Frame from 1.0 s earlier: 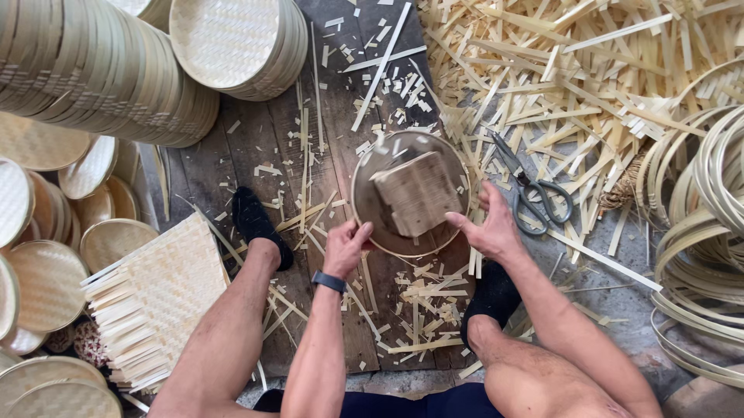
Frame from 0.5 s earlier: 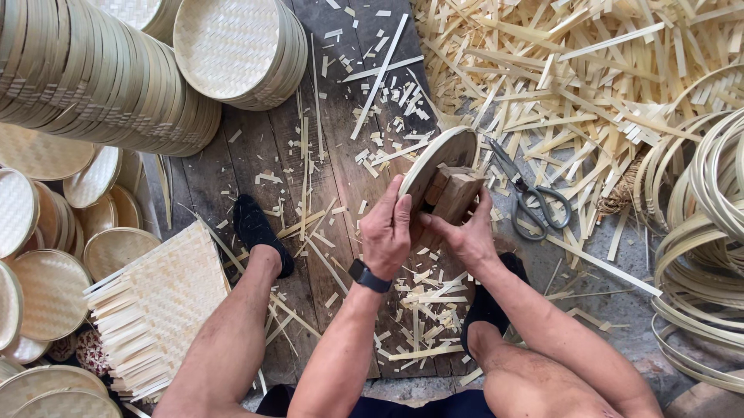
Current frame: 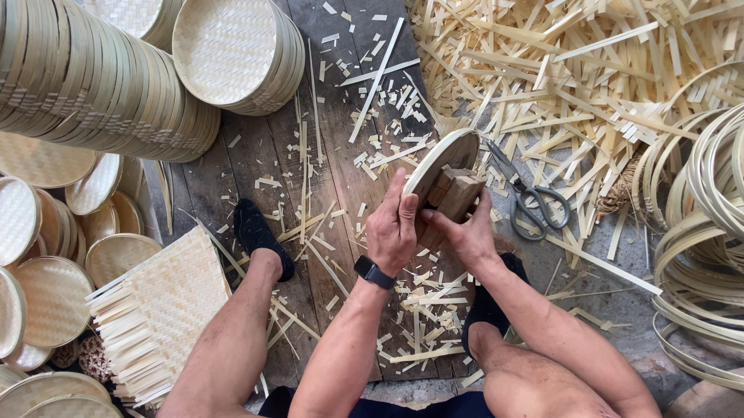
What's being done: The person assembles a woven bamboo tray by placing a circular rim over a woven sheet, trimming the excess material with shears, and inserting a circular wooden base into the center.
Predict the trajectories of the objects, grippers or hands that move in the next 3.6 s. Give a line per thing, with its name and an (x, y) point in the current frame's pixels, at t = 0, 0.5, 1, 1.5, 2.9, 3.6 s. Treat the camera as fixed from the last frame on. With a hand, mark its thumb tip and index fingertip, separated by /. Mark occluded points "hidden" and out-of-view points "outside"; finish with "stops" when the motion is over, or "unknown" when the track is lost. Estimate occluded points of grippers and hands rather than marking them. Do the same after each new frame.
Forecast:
round woven bamboo tray: (431, 165) (346, 185) (378, 199) (425, 228) (288, 39) (219, 28)
round wooden mold with block handle: (453, 188) (485, 217) (397, 176) stops
left hand: (412, 200)/(398, 169) (279, 175)/(295, 173) (311, 172)/(319, 169) (382, 171)/(384, 177) (285, 114)/(296, 102) (248, 97)/(253, 80)
right hand: (427, 215)/(471, 183) (522, 230)/(484, 212) (478, 228)/(468, 218) (465, 176)/(472, 176) (483, 252)/(481, 246) (482, 247)/(483, 240)

